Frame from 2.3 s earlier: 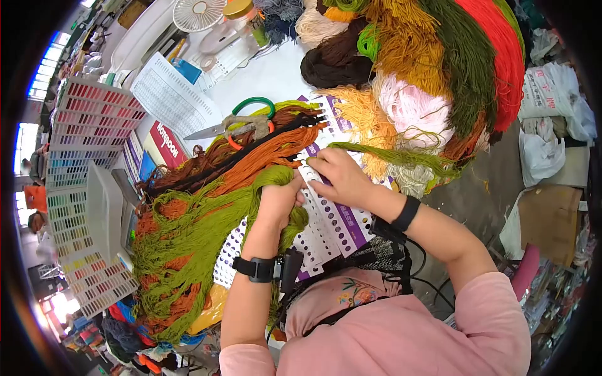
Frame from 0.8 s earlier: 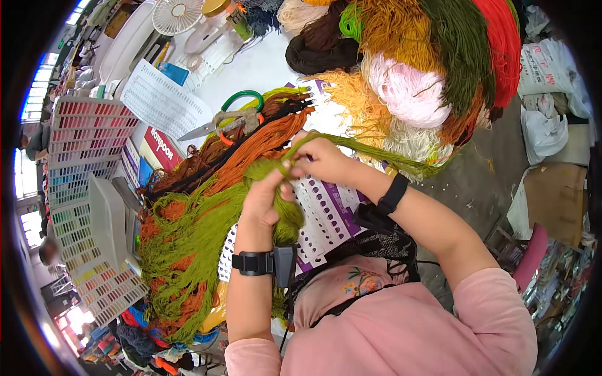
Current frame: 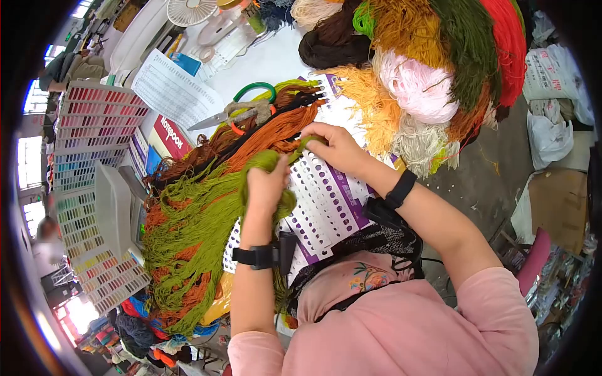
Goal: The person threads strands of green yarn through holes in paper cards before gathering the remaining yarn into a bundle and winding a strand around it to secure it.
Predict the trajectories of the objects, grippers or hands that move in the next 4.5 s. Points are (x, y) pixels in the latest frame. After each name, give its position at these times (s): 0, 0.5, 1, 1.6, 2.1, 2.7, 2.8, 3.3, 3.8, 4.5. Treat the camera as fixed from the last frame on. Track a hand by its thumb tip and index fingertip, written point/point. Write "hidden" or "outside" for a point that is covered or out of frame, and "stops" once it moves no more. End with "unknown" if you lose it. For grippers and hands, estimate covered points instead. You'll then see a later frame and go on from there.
olive green yarn bundle: (262, 164) (175, 304) (233, 309) (226, 317) (226, 315) (235, 318) (235, 320) (234, 320) (230, 321) (229, 319)
length of green yarn strands: (303, 146) (249, 184) hidden hidden hidden hidden hidden hidden hidden hidden
left hand: (284, 159)/(283, 161) (121, 307)/(119, 300) (222, 303)/(239, 283) (231, 308)/(236, 294) (230, 307)/(238, 296) (219, 313)/(238, 288) (219, 313)/(238, 290) (220, 314)/(237, 296) (235, 313)/(239, 301) (232, 310)/(238, 298)
right hand: (308, 150)/(303, 139) (306, 163)/(297, 145) (258, 288)/(258, 286) (244, 309)/(242, 311) (243, 310)/(244, 311) (240, 311)/(245, 313) (240, 311)/(242, 313) (244, 317)/(241, 315) stops

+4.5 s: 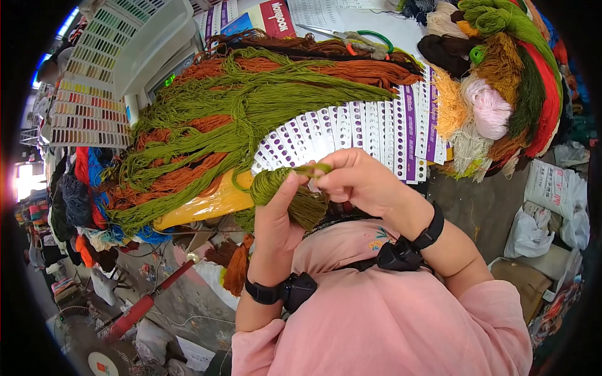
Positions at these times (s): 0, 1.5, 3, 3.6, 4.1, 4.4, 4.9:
olive green yarn bundle: (275, 187) (276, 187) (278, 193) (199, 223) (308, 126) (395, 82) (400, 83)
length of green yarn strands: hidden hidden (345, 188) (450, 146) (514, 118) (480, 127) (480, 122)
left hand: (287, 177)/(304, 166) (298, 181)/(306, 166) (301, 187)/(312, 200) (132, 239)/(132, 235) (303, 69)/(315, 66) (419, 89)/(419, 91) (421, 96)/(420, 100)
right hand: (322, 178)/(315, 176) (329, 171)/(317, 170) (351, 201)/(354, 206) (556, 123)/(555, 121) (469, 80)/(466, 81) (432, 84)/(432, 85) (430, 91)/(431, 92)

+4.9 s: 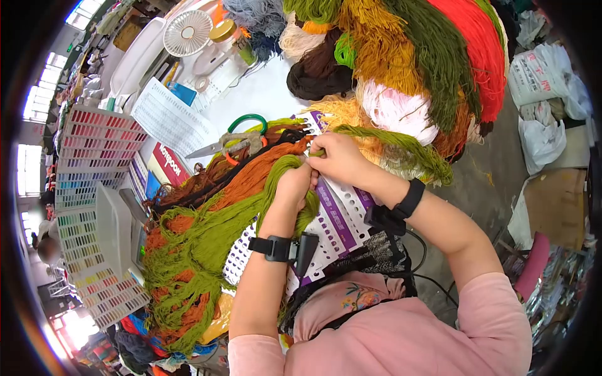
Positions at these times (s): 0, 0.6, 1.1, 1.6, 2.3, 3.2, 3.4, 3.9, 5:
olive green yarn bundle: (282, 170) (273, 182) (270, 198) (277, 204) (273, 194) (214, 214) (263, 185) (187, 278) (195, 344)
length of green yarn strands: (395, 140) (380, 162) (375, 161) (374, 164) (348, 159) (264, 199) (288, 175) (219, 207) hidden
left hand: (313, 162)/(314, 168) (299, 179)/(300, 181) (279, 180)/(277, 180) (285, 182)/(292, 172) (288, 182)/(297, 181) (223, 207)/(224, 199) (282, 183)/(282, 186) (129, 256)/(134, 254) (153, 332)/(157, 326)
right hand: (312, 159)/(317, 153) (313, 193)/(305, 171) (316, 191)/(311, 170) (317, 177)/(310, 166) (302, 181)/(298, 177) (297, 178)/(292, 174) (298, 174)/(294, 169) (299, 187)/(295, 170) (274, 288)/(250, 281)

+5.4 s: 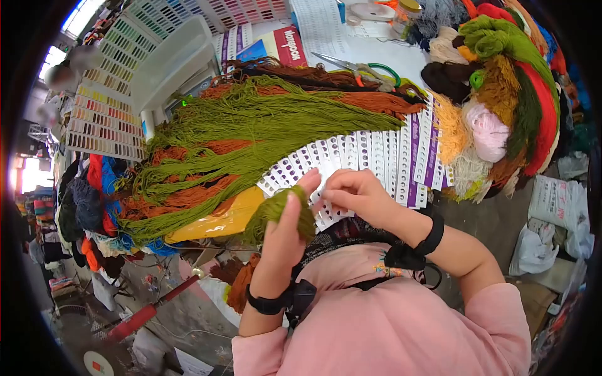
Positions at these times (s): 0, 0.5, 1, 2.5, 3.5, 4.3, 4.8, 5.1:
olive green yarn bundle: (279, 211) (305, 206) (309, 205) (310, 202) (317, 211) (305, 211) (316, 212) (300, 209)
left hand: (288, 192)/(310, 177) (328, 200)/(341, 188) (313, 194)/(337, 186) (328, 193)/(340, 185) (305, 191)/(343, 184) (317, 211)/(320, 203) (314, 198)/(334, 186) (295, 200)/(309, 205)
right hand: (329, 199)/(326, 197) (355, 203)/(348, 208) (359, 199)/(355, 203) (353, 203)/(348, 204) (346, 211)/(341, 212) (359, 206)/(351, 208) (338, 203)/(332, 203) (363, 207)/(357, 210)

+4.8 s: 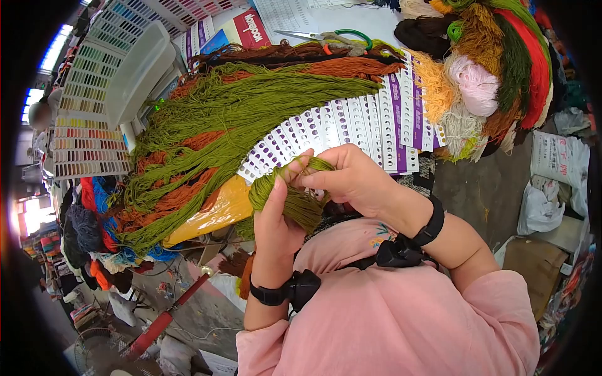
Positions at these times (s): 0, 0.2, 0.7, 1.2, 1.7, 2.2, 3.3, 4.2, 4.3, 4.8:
olive green yarn bundle: (282, 192) (266, 192) (220, 217) (196, 181) (382, 71) (382, 75) (381, 98) (372, 109) (340, 108) (377, 76)
length of green yarn strands: hidden (329, 164) (427, 128) (518, 87) (478, 105) (475, 98) (462, 114) (413, 73) (374, 66) (398, 78)
left hand: (278, 177)/(300, 161) (259, 183)/(275, 186) (155, 217)/(152, 226) (160, 138)/(177, 123) (408, 81)/(408, 86) (402, 83)/(404, 88) (386, 68)/(389, 71) (366, 50)/(364, 60) (310, 32)/(312, 41) (393, 80)/(392, 81)
right hand: (304, 179)/(297, 180) (333, 180)/(327, 184) (521, 95)/(520, 89) (546, 66)/(541, 61) (412, 76)/(417, 75) (411, 98)/(411, 81) (414, 96)/(411, 83) (407, 83)/(402, 80) (408, 86)/(405, 82) (405, 81)/(402, 74)

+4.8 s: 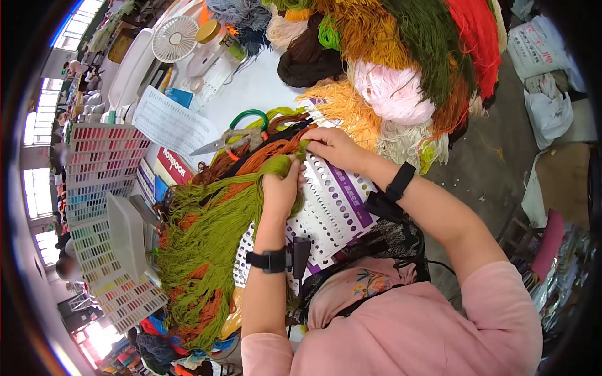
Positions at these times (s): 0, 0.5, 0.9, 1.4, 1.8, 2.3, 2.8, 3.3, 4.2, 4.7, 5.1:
olive green yarn bundle: (277, 169) (223, 263) (208, 345) (243, 326) (246, 327) (241, 330) (239, 329) (243, 324) stops
length of green yarn strands: (300, 152) (236, 198) hidden hidden hidden hidden hidden hidden hidden hidden hidden
left hand: (295, 161)/(297, 159) (157, 234)/(164, 233) (152, 372)/(149, 368) (239, 318)/(250, 299) (235, 323)/(254, 300) (244, 325)/(247, 312) (245, 323)/(246, 313) (245, 319)/(250, 308) (240, 317)/(249, 307) (242, 312)/(253, 302) (246, 319)/(249, 306)
right hand: (308, 151)/(302, 144) (308, 165)/(301, 151) (308, 169)/(299, 154) (260, 311)/(262, 311) (260, 322)/(261, 321) (260, 320)/(257, 322) (256, 325)/(253, 322) (258, 321)/(257, 319) (256, 315)/(251, 313) (259, 318)/(255, 313) (259, 312)/(256, 313)

